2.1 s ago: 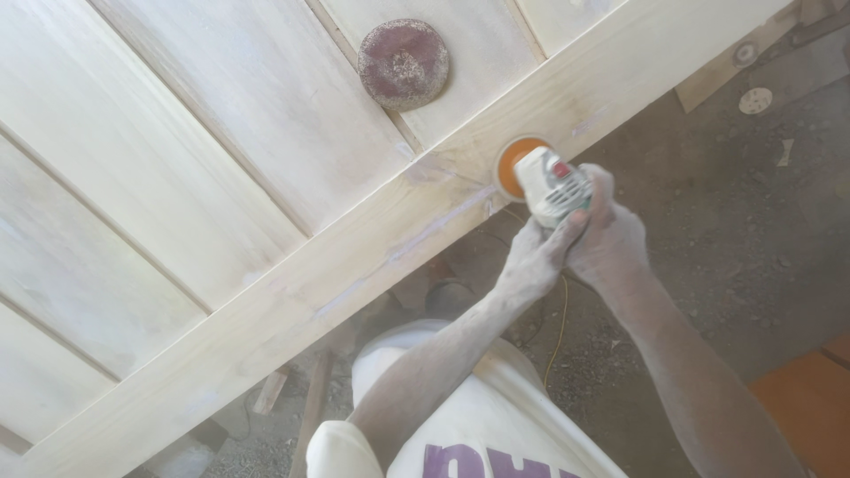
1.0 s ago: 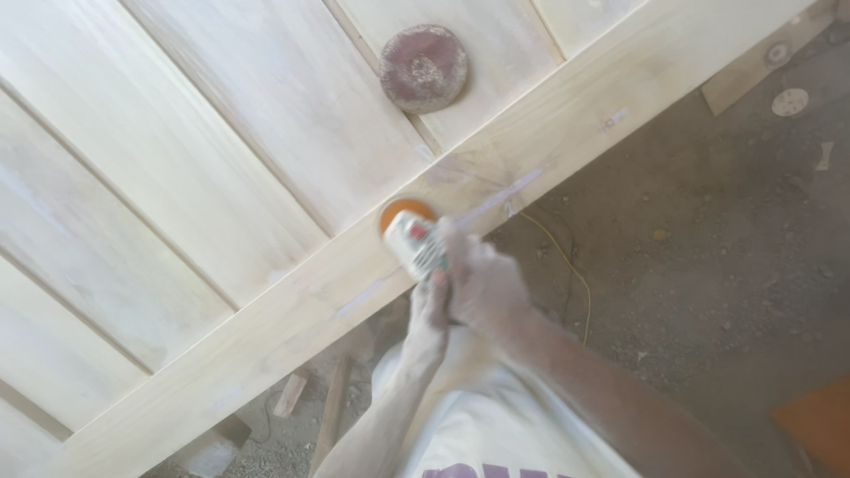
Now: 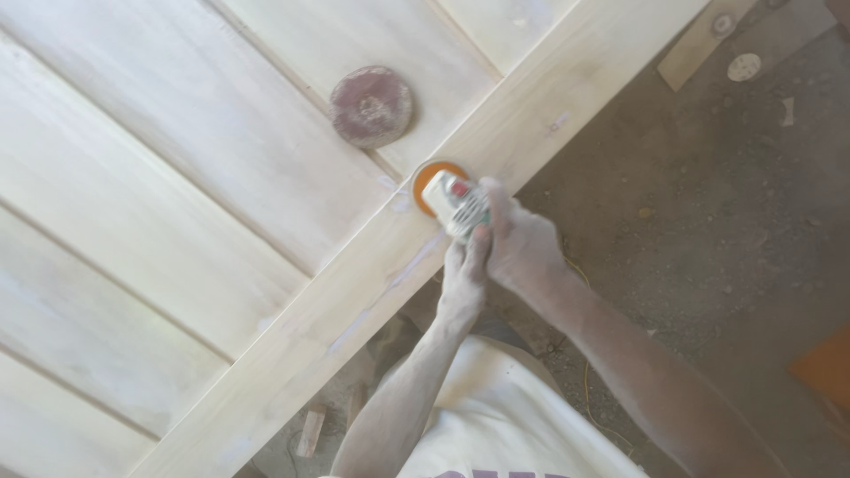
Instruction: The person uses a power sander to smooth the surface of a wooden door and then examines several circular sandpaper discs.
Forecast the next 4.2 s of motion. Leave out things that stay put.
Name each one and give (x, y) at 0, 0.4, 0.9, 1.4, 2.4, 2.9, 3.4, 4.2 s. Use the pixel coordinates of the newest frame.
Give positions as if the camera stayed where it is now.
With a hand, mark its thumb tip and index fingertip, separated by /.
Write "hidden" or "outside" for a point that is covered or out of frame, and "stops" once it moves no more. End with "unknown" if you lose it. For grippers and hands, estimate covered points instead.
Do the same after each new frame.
green power sander with orange pad: (456, 204) (611, 110) (553, 145) (603, 124) (503, 305) (457, 324) (456, 374) outside
left hand: (482, 230)/(488, 207) (646, 128)/(620, 147) (574, 173)/(576, 161) (553, 242)/(548, 213) (343, 343)/(332, 307) (335, 353)/(317, 314) (337, 363)/(319, 323) (558, 200)/(530, 142)
right hand: (474, 226)/(490, 187) (607, 145)/(652, 105) (566, 173)/(588, 136) (597, 175)/(655, 108) (521, 277)/(512, 254) (474, 305)/(470, 281) (471, 360)/(462, 335) outside

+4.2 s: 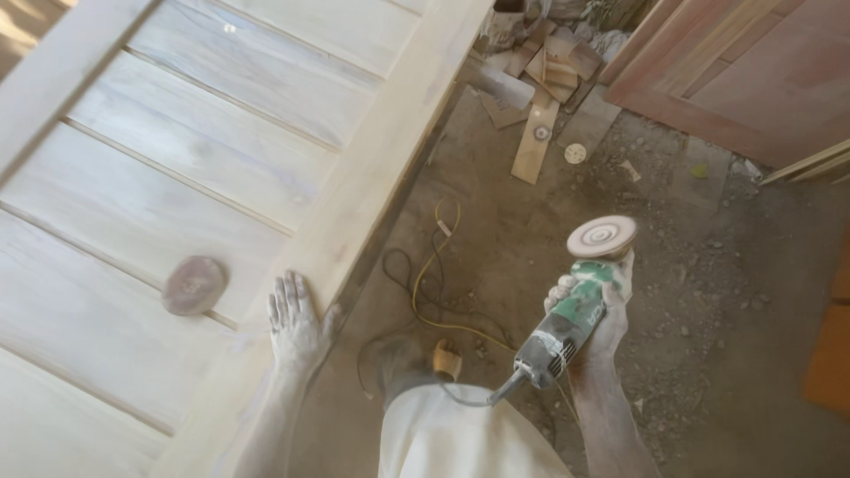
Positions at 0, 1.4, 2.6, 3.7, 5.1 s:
green power sander with orange pad: (578, 308) (441, 72) outside (447, 34) outside
left hand: (336, 311)/(295, 279) (459, 62)/(469, 82) outside (464, 14)/(461, 41) outside
right hand: (613, 287)/(582, 271) (457, 78)/(450, 52) outside (463, 48)/(448, 22) outside

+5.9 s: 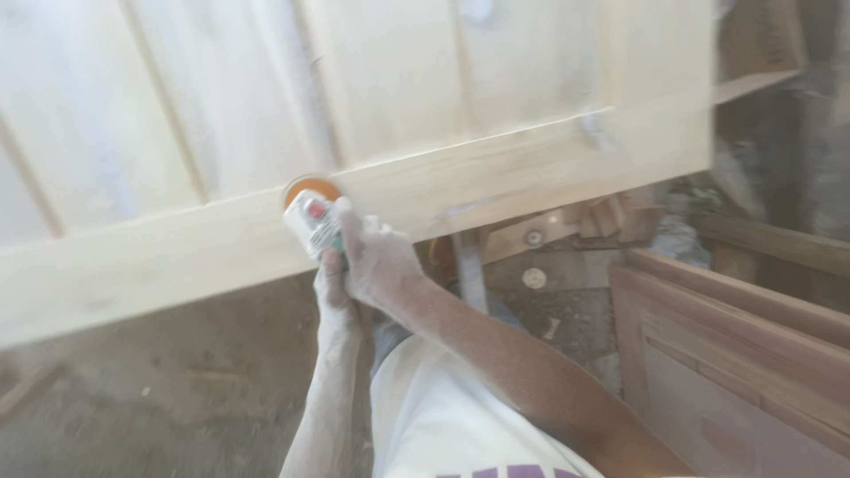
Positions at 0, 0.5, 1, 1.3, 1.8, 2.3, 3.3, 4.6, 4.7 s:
green power sander with orange pad: (317, 226) (549, 153) (702, 150) (664, 162) (286, 228) (277, 225) (702, 130) (734, 150) (726, 167)
left hand: (329, 252)/(348, 228) (572, 175)/(553, 174) (735, 171)/(672, 197) (687, 187)/(643, 211) (292, 257)/(318, 233) (280, 254)/(312, 229) (733, 149)/(680, 160) (763, 173)/(703, 181) (756, 188)/(695, 195)
right hand: (341, 246)/(354, 199) (541, 179)/(579, 156) (674, 172)/(737, 151) (637, 189)/(695, 175) (314, 256)/(329, 203) (296, 250)/(309, 205) (678, 155)/(731, 134) (700, 179)/(764, 155) (694, 185)/(758, 161)

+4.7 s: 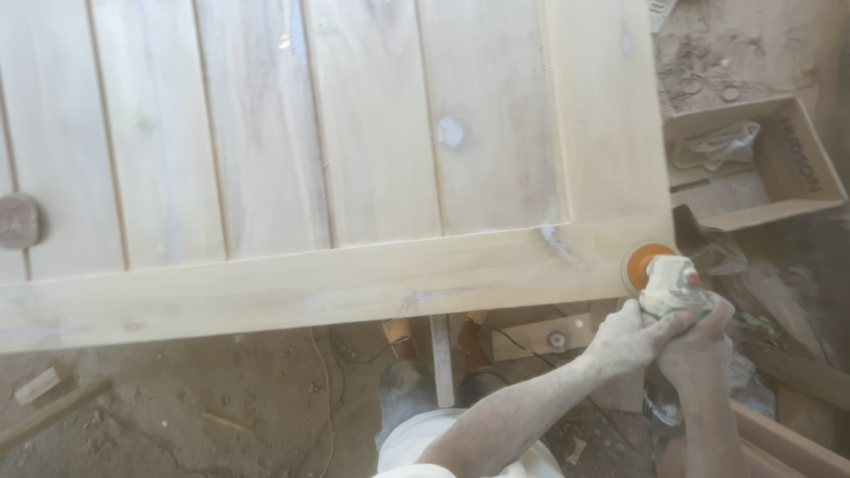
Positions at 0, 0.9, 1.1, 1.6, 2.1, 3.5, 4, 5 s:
green power sander with orange pad: (671, 292) (233, 332) (225, 332) (439, 321) (634, 307) (107, 321) (349, 295) (22, 315)
left hand: (687, 316)/(648, 315) (228, 353)/(266, 329) (218, 359)/(262, 333) (437, 349)/(452, 331) (584, 348)/(566, 322) (66, 323)/(25, 313) (207, 340)/(152, 315) outside/(57, 344)
right hand: (641, 305)/(707, 291) (237, 359)/(260, 320) (233, 363)/(257, 320) (433, 344)/(468, 319) (607, 326)/(666, 305) (127, 350)/(127, 300) (339, 323)/(375, 286) (38, 344)/(54, 302)

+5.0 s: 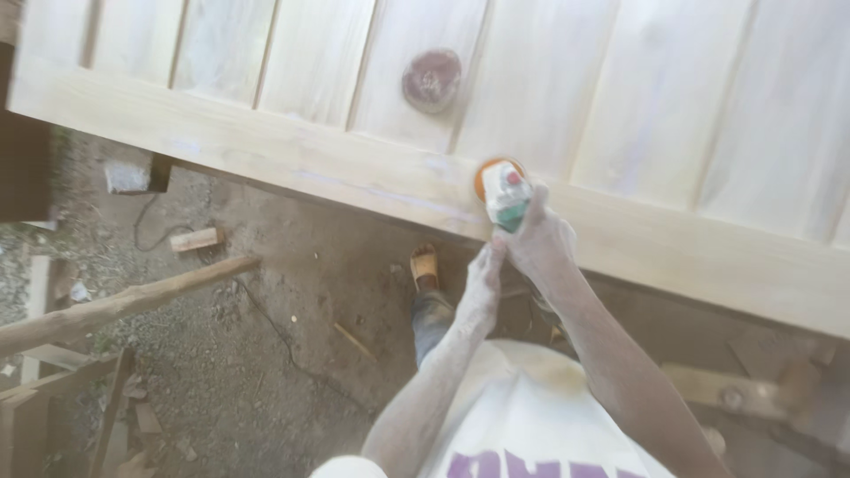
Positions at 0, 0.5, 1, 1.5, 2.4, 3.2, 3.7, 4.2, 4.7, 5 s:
green power sander with orange pad: (506, 197) (297, 148) (380, 168) (433, 141) (524, 68) (514, 60) (514, 55) stops
left hand: (497, 244)/(510, 237) (327, 254)/(300, 215) (338, 251)/(328, 210) (402, 215)/(425, 212) (329, 41)/(291, 8) (332, 46)/(297, 18) stops
right hand: (497, 230)/(533, 195) (275, 150)/(301, 106) (409, 139)/(403, 124) (463, 117)/(428, 95) (498, 72)/(515, 63) (490, 68)/(518, 55) (489, 67)/(519, 60) stops

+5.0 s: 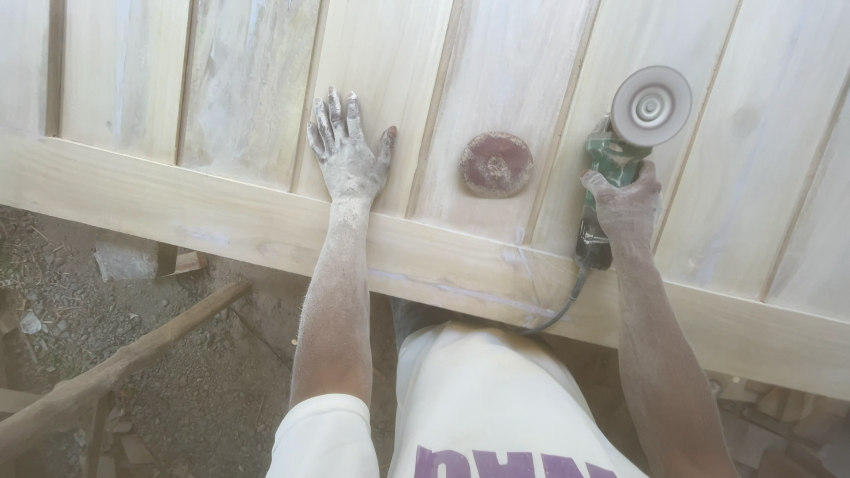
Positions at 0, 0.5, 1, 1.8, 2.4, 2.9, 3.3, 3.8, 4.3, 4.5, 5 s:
green power sander with orange pad: (616, 163) (611, 174) (624, 180) (660, 173) stops
stack of maroon sandpaper discs: (495, 165) (495, 165) (495, 165) (606, 140) (630, 113) (634, 102) (645, 124) (619, 201) (545, 281) (500, 305) (395, 305)
left hand: (395, 130)/(350, 95) (393, 130)/(349, 94) (412, 126)/(372, 106) (605, 136)/(601, 105) (643, 89)/(634, 62) (652, 86)/(639, 61) (660, 116)/(656, 87) (632, 183)/(624, 167) (565, 268)/(570, 255) (497, 294)/(501, 285) (337, 330)/(333, 326)
right hand: (588, 180)/(617, 168) (589, 231)/(630, 214) (581, 256)/(628, 230) (683, 152)/(697, 132) (693, 90)/(704, 82) (689, 92)/(701, 88) (722, 121)/(744, 117) (703, 186)/(704, 167) (588, 255)/(580, 246) (515, 294)/(517, 289) (378, 304)/(387, 293)

